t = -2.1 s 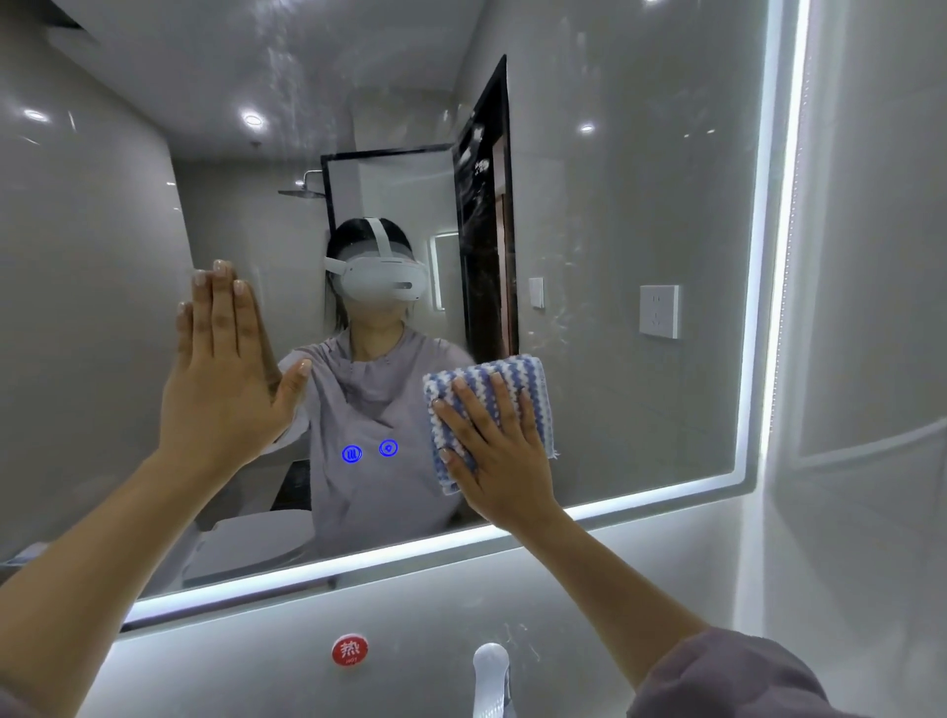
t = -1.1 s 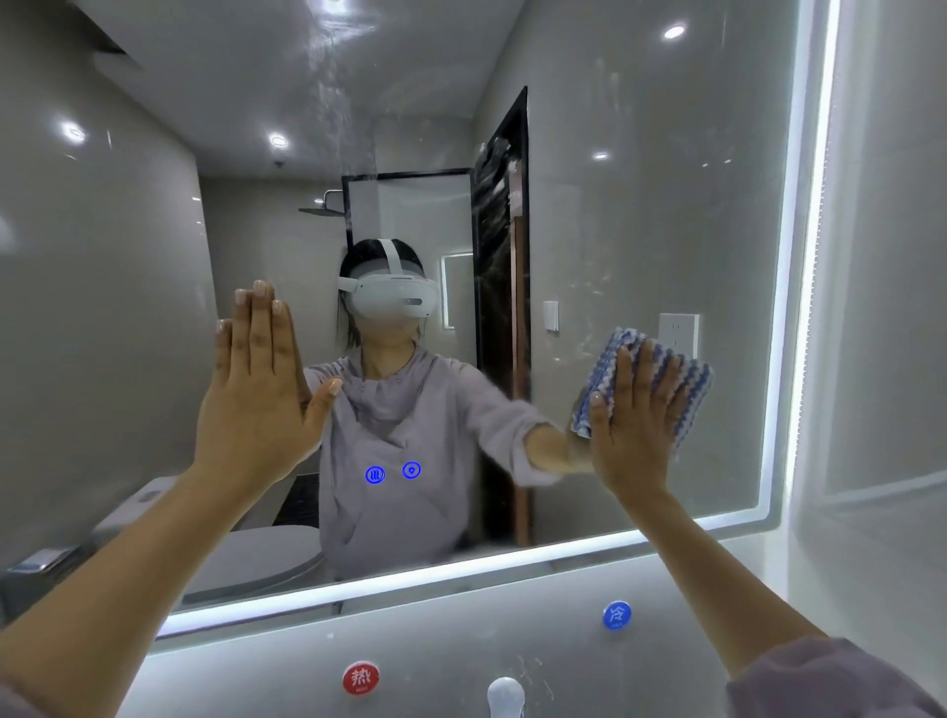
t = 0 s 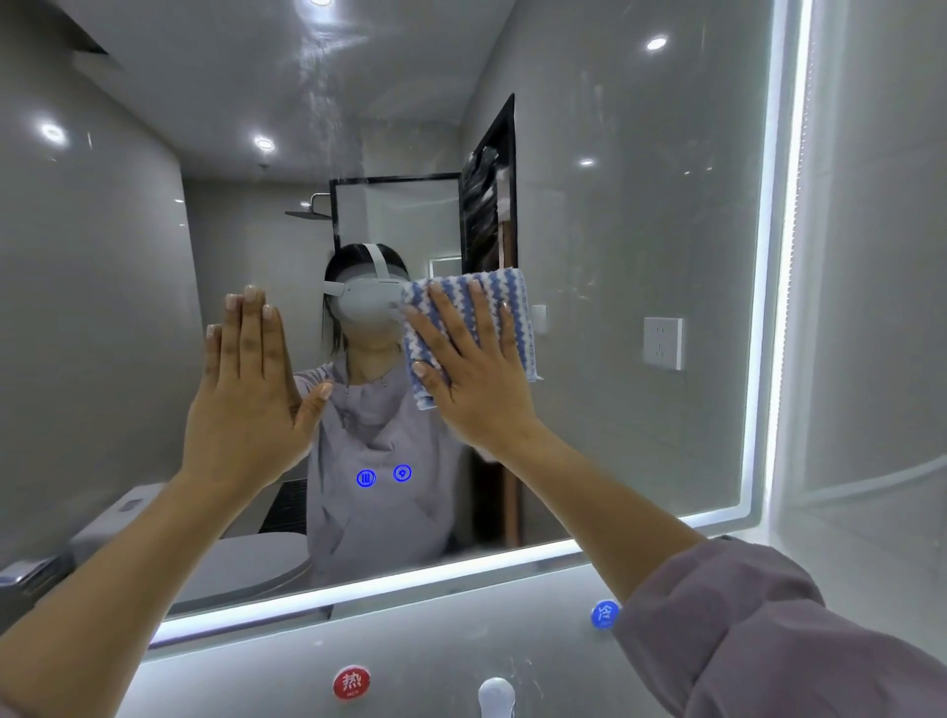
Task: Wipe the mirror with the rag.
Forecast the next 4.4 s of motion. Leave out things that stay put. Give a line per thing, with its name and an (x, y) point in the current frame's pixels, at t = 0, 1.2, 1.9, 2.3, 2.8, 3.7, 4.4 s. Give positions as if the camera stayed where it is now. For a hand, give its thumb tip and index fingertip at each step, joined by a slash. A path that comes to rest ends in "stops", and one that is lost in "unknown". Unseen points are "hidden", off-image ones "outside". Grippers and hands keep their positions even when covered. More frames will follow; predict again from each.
blue and white striped rag: (469, 336) (561, 311) (395, 278) (442, 269) (586, 255) (466, 227) (368, 197)
right hand: (424, 357)/(423, 303) (513, 310)/(545, 264) (334, 308)/(336, 245) (393, 294)/(392, 238) (542, 256)/(562, 205) (405, 226)/(431, 168) (313, 227)/(304, 160)

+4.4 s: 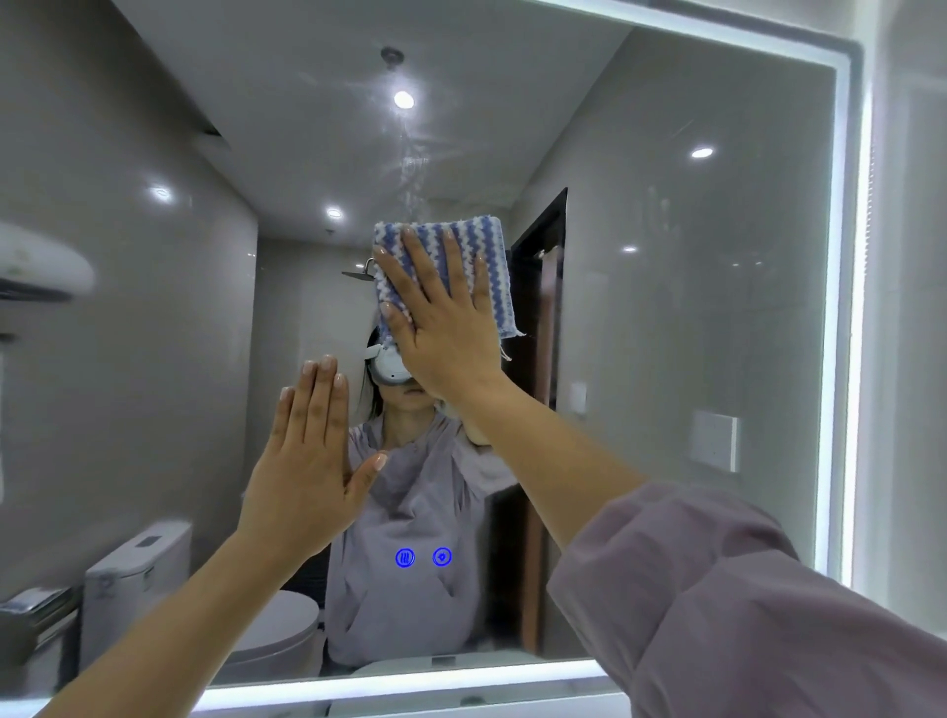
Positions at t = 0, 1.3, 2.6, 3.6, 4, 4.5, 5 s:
blue and white striped rag: (444, 283) (504, 283) (519, 249) (586, 311) (489, 354) (561, 352) (670, 344)
left hand: (383, 444)/(335, 373) (381, 440)/(334, 379) (383, 445)/(334, 378) (380, 451)/(336, 378) (380, 451)/(337, 376) (379, 453)/(335, 376) (469, 425)/(416, 368)
right hand: (391, 306)/(392, 248) (446, 282)/(473, 226) (465, 262)/(480, 203) (534, 304)/(570, 256) (429, 374)/(448, 313) (512, 373)/(522, 321) (619, 365)/(628, 310)

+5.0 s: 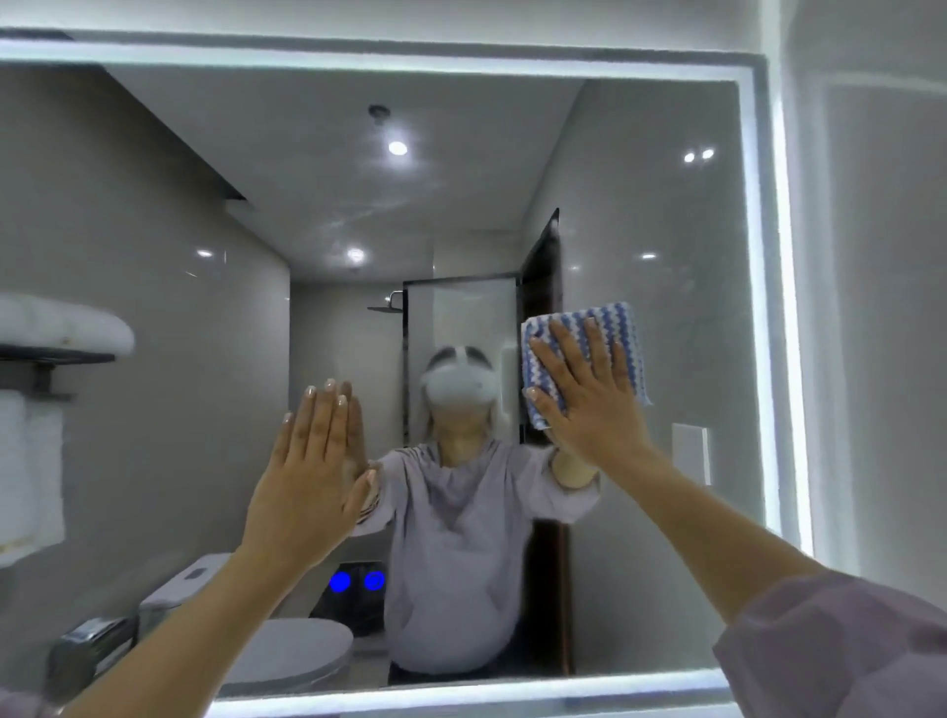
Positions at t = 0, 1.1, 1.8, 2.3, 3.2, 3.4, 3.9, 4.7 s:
blue and white striped rag: (583, 364) (576, 352) (549, 231) (587, 222) (733, 260) (690, 280) (556, 323) (731, 324)
left hand: (374, 456)/(337, 406) (486, 411)/(442, 349) stops
right hand: (536, 388)/(542, 335) (528, 376)/(530, 323) (504, 243)/(508, 194) (546, 231)/(547, 186) (688, 259)/(707, 215) (643, 282)/(664, 237) (511, 354)/(511, 302) (690, 333)/(696, 289)

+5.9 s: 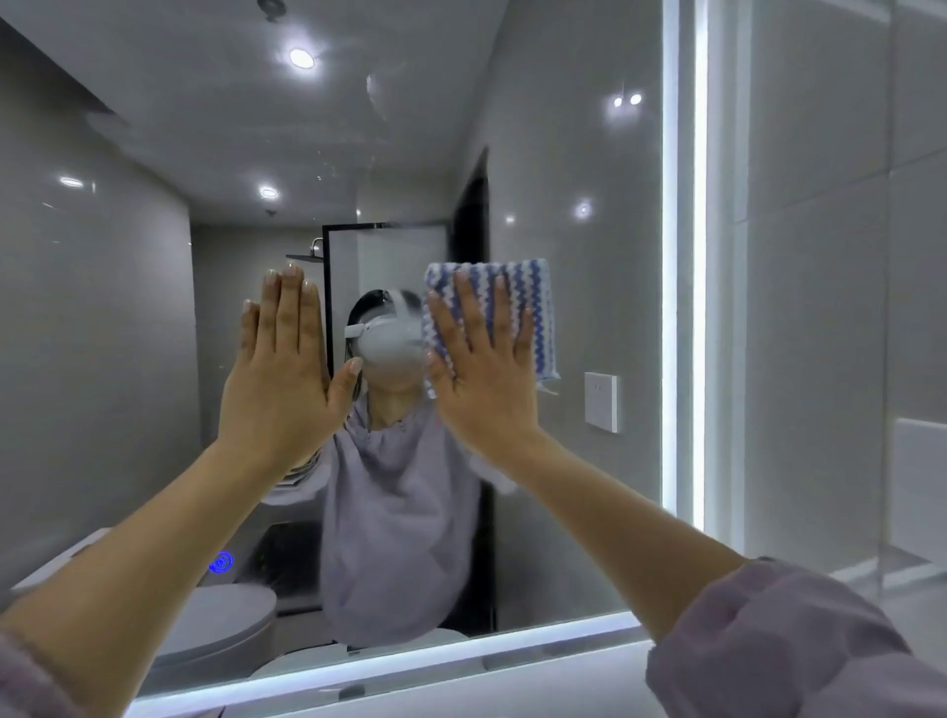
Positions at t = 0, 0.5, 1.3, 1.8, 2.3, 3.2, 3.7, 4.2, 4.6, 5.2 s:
blue and white striped rag: (490, 326) (437, 358) (649, 364) (620, 386) (446, 429) (483, 445) (521, 447) (613, 453) (669, 467) (537, 515)
right hand: (432, 347)/(447, 285) (384, 392)/(390, 330) (607, 375)/(623, 325) (574, 383)/(602, 340) (383, 458)/(405, 395) (433, 473)/(440, 416) (475, 477)/(476, 419) (564, 476)/(578, 419) (628, 478)/(646, 425) (483, 541)/(503, 479)

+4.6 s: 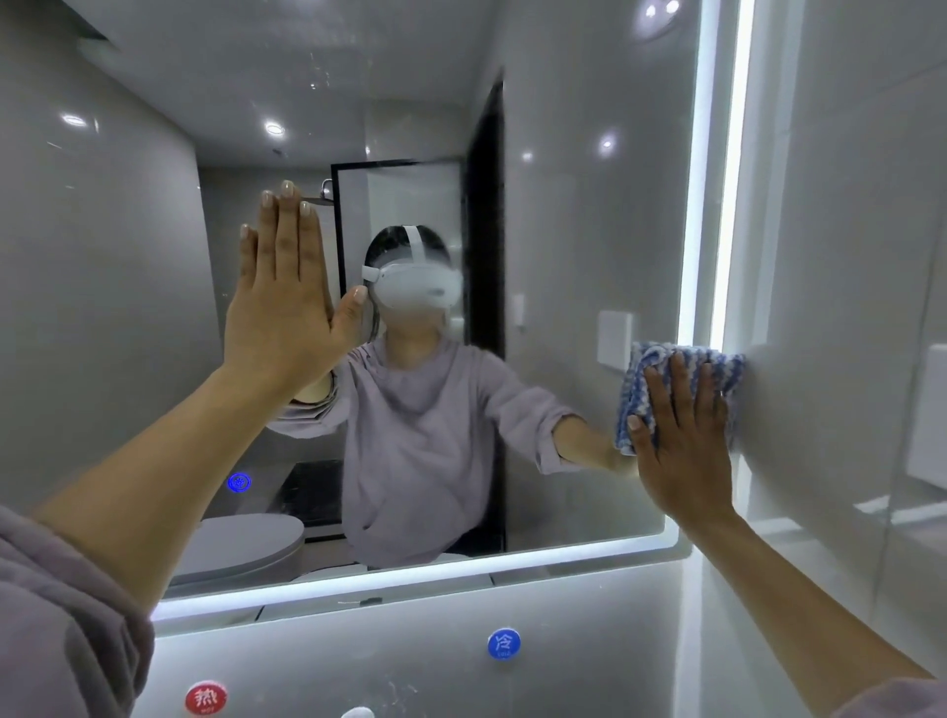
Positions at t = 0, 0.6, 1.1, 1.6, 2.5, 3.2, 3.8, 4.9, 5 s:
blue and white striped rag: (681, 401) (544, 446) (452, 487) (504, 485) (674, 502) (535, 527) (435, 536) (657, 511) (657, 511)
right hand: (638, 412)/(660, 359) (490, 469)/(510, 411) (405, 527)/(407, 468) (459, 524)/(460, 470) (629, 519)/(637, 467) (485, 556)/(496, 499) (403, 584)/(391, 533) (622, 522)/(628, 471) (620, 521)/(629, 471)

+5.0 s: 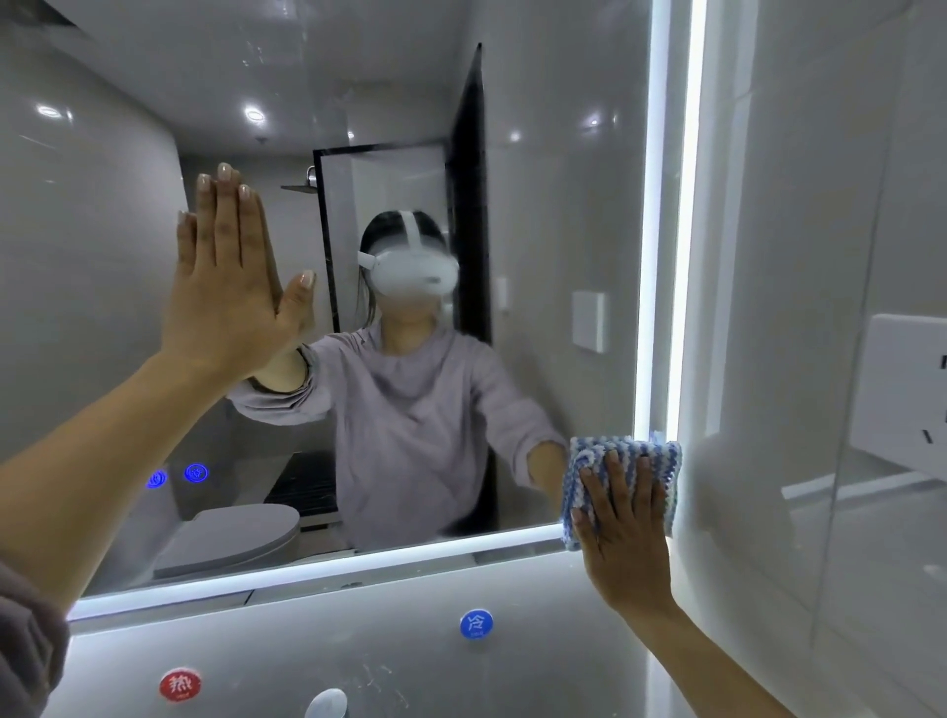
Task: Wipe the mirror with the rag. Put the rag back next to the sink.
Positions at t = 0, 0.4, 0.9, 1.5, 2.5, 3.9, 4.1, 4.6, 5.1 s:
blue and white striped rag: (621, 490) (634, 425) (642, 281) (642, 211) (426, 183) (455, 586) outside outside outside
left hand: (307, 264)/(237, 182) (307, 266)/(240, 183) (306, 267)/(237, 184) (309, 271)/(240, 185) (300, 269)/(236, 185) outside/(289, 575) outside outside outside
right hand: (586, 502)/(595, 452) (596, 430)/(620, 380) (598, 294)/(624, 239) (593, 222)/(621, 164) (360, 215)/(382, 135) (492, 516)/(446, 512) outside outside outside

